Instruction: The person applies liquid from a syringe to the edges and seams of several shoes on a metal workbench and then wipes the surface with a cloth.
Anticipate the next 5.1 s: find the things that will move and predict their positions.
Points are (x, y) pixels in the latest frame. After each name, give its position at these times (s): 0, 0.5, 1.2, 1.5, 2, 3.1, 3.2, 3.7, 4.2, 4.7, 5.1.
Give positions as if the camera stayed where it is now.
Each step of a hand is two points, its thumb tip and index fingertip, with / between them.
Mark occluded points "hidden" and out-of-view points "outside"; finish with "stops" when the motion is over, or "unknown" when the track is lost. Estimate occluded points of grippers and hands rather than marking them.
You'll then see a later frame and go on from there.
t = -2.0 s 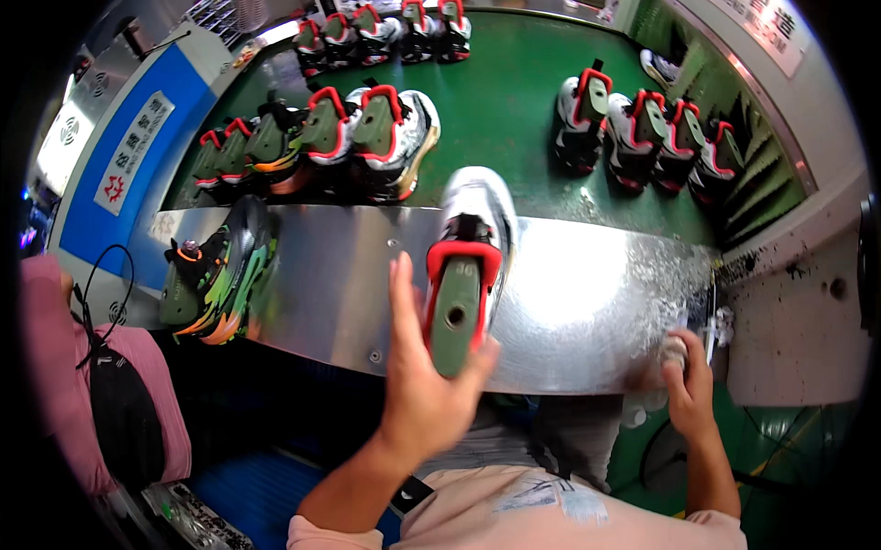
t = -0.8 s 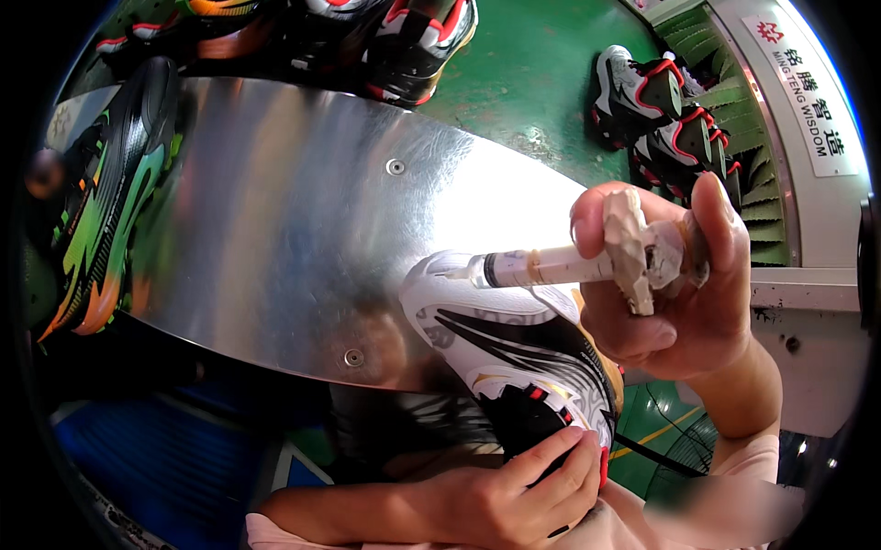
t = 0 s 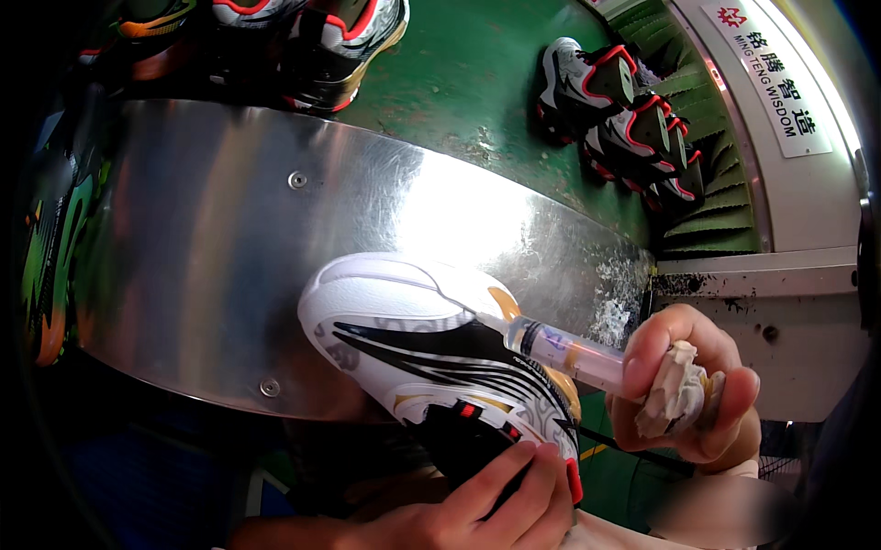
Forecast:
white, black and gold sneaker with red collar: (447, 364) (436, 373) (425, 404) (437, 389) (442, 382) (641, 370) (646, 373) (559, 374) (452, 417) (450, 426) (513, 408)
clear syringe with tape-wrapped plunger: (592, 362) (615, 391) (647, 443) (643, 434) (636, 451) (645, 401) (646, 399) (645, 347) (601, 379) (661, 445) (663, 421)
left hand: (556, 495)/(569, 473) (522, 509)/(533, 496) (476, 520)/(484, 515) (495, 517)/(507, 504) (516, 511)/(529, 501) (624, 356)/(632, 288) (630, 348)/(632, 291) (640, 430)/(654, 385) (499, 517)/(493, 531) (444, 532)/(439, 532) (499, 489)/(541, 473)
right hand: (778, 368)/(591, 366) (747, 389)/(620, 393) (739, 413)/(634, 442) (698, 407)/(639, 420) (710, 470)/(636, 451) (681, 426)/(622, 409) (681, 426)/(623, 407) (657, 340)/(643, 339) (743, 300)/(586, 360) (751, 459)/(655, 450) (728, 426)/(649, 429)

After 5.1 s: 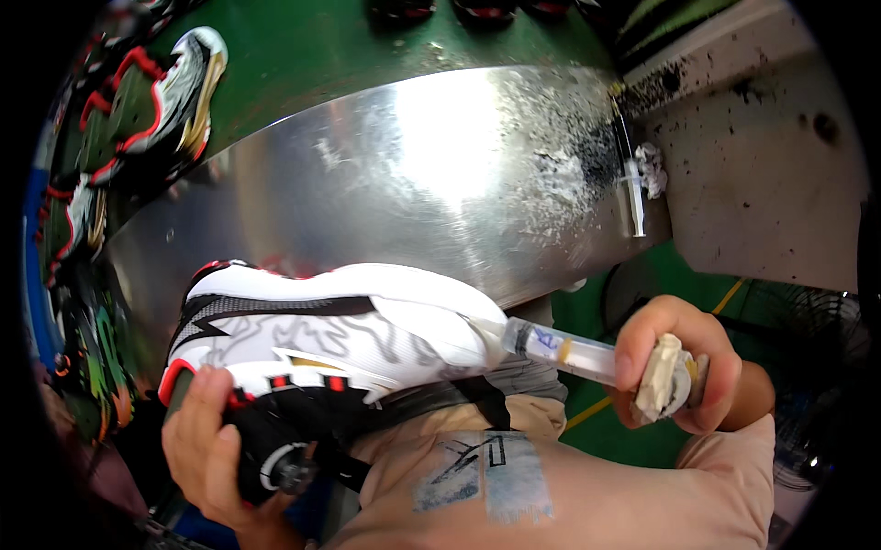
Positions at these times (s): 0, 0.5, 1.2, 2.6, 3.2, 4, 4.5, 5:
white, black and gold sneaker with red collar: (324, 351) (389, 280) outside outside stops
black, green and orange sneaker: (96, 351) (96, 351) (96, 351) (234, 304) (266, 342) (260, 330) (277, 352) (280, 358)
clear syringe with tape-wrapped plunger: (581, 356) (592, 272) (641, 158) (617, 147) (593, 190) (167, 316) (362, 371) (249, 414)
left hand: (320, 439)/(223, 417) (322, 342)/(218, 261) outside (212, 417)/(148, 352) (323, 450)/(324, 438) (322, 476)/(317, 435) (331, 483)/(335, 457) (327, 474)/(337, 460)
right hand: (749, 375)/(582, 364) (684, 290)/(567, 292) (703, 210)/(654, 167) (616, 173)/(602, 159) (615, 187)/(598, 182) (74, 282)/(201, 297) (488, 426)/(392, 370) unknown

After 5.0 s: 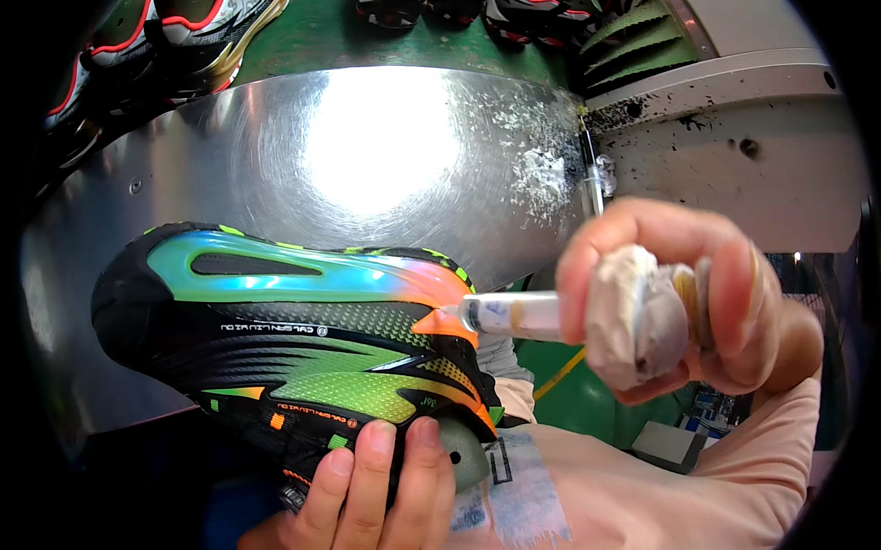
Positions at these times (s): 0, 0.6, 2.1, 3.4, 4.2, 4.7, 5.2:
black, green and orange sneaker: (303, 344) (264, 331) (456, 201) (306, 374) (380, 334) (364, 306) (317, 349)
clear syringe with tape-wrapped plunger: (544, 315) (409, 362) (595, 205) (506, 300) (490, 161) stops
left hand: (419, 469)/(422, 448) (442, 480)/(426, 439) (466, 124)/(429, 20) (314, 492)/(305, 492) (328, 505)/(257, 460) (291, 427)/(291, 426) (306, 477)/(308, 479)

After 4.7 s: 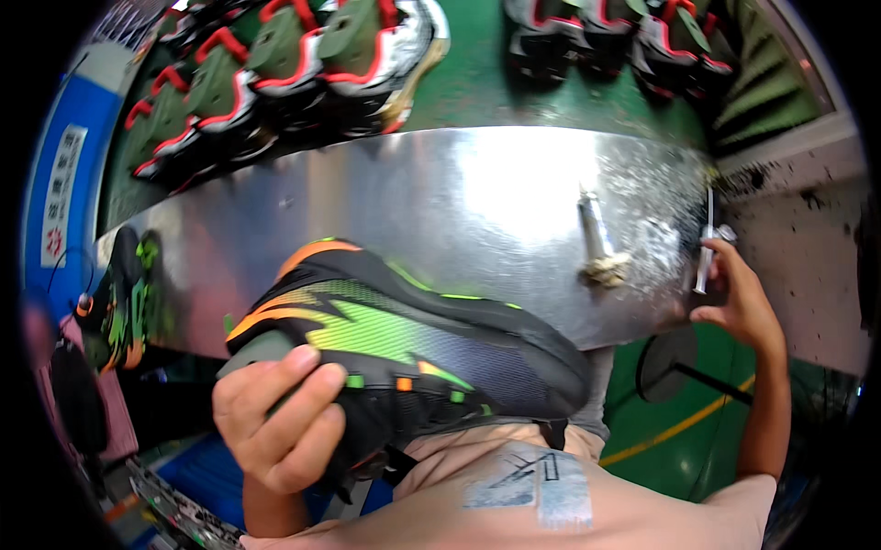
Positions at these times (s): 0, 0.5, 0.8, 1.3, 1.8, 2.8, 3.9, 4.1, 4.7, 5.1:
black, green and orange sneaker: (406, 357) (390, 375) (390, 372) (385, 372) (375, 375) (380, 400) (385, 340) (406, 336) (459, 332) (461, 338)
black-filled syringe with white plunger: (708, 241) (712, 243) (724, 263) (539, 296) (350, 297) (544, 465) (667, 336) (675, 332) (647, 401) (578, 455)
left hand: (333, 414)/(329, 414) (329, 446)/(328, 447) (325, 455)/(326, 448) (324, 460)/(319, 455) (319, 461)/(324, 458) (308, 467)/(307, 465) (327, 395)/(241, 293) (362, 396)/(266, 312) (469, 413)/(399, 394) (455, 414)/(397, 398)
right hand: (696, 319)/(709, 243) (695, 302)/(700, 224) (708, 302)/(705, 233) unknown

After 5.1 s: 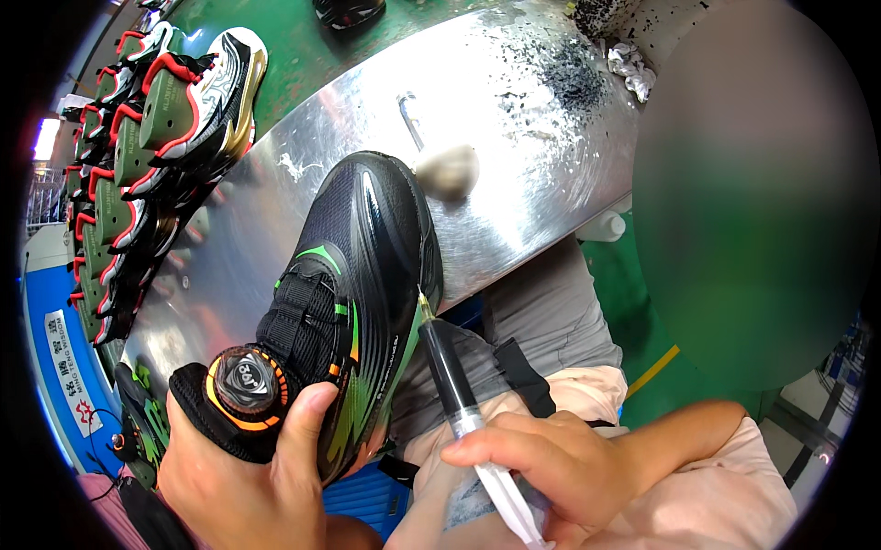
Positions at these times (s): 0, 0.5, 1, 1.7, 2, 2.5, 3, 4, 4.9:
black, green and orange sneaker: (344, 309) (179, 141) (258, 25) outside stops
white, black and gold sneaker with red collar: (204, 107) (204, 107) (204, 107) (180, 99) (191, 292) (257, 314) (335, 329) (335, 309) (331, 350)
clear syringe with tape-wrapped plunger: (420, 137) (420, 137) (420, 137) (441, 139) (549, 185) (605, 168) (152, 323) (163, 339) (355, 360)
black-filled syringe with white plunger: (465, 417) (601, 131) (618, 100) (615, 86) stops
left hand: (315, 392)/(247, 388) (105, 116)/(106, 137) outside (156, 112)/(130, 88) (160, 359)/(103, 281) (263, 401)/(246, 369) (341, 477)/(314, 444) (312, 453)/(285, 418) (358, 455)/(352, 450)
right hand: outside/(446, 441) (647, 380)/(585, 146) (639, 191)/(615, 117) (479, 213)/(447, 155) (555, 263)/(541, 198) (596, 191)/(580, 156) (47, 267)/(123, 325) (65, 374)/(180, 328) (358, 386)/(412, 346)

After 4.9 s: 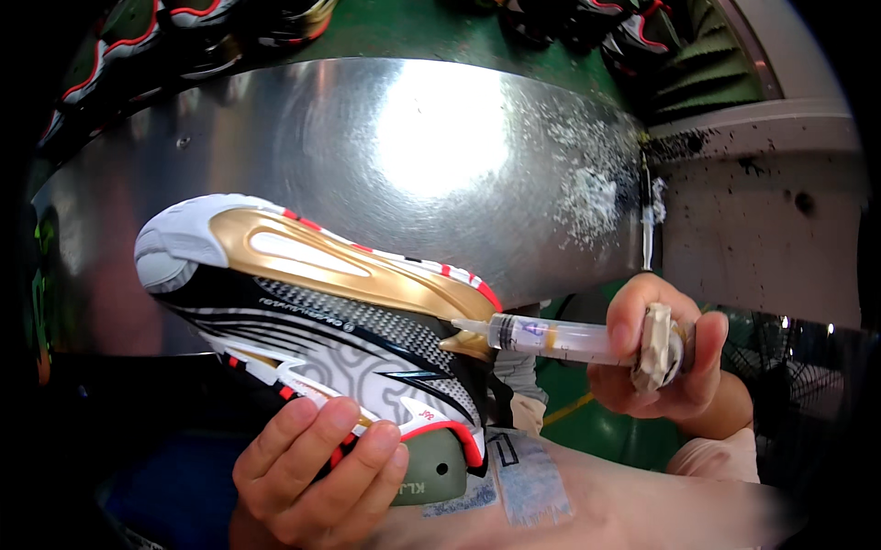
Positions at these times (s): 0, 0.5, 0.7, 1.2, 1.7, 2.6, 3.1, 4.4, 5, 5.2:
white, black and gold sneaker with red collar: (324, 323) (325, 320) (330, 307) (334, 284) (336, 309) (347, 270) (405, 317) (325, 317) (324, 253) (318, 92)
clear syringe with tape-wrapped plunger: (571, 340) (512, 352) (487, 344) (472, 374) (610, 331) (619, 286) (502, 144) (660, 319) (623, 260) (675, 219)
left hand: (383, 459)/(396, 453) (366, 453)/(406, 453) (384, 467)/(411, 456) (408, 472)/(426, 440) (420, 458)/(433, 411) (518, 184)/(516, 59) (435, 349)/(423, 308) (310, 405)/(236, 377) (401, 345)/(325, 178) (414, 25)/outside
right hand: (736, 322)/(576, 339) (647, 278)/(546, 342) (509, 280)/(554, 317) outside/(594, 367) (755, 327)/(614, 334) (685, 330)/(605, 300) (580, 99)/(526, 114) (758, 322)/(645, 329) (690, 284)/(612, 266) (736, 267)/(679, 228)

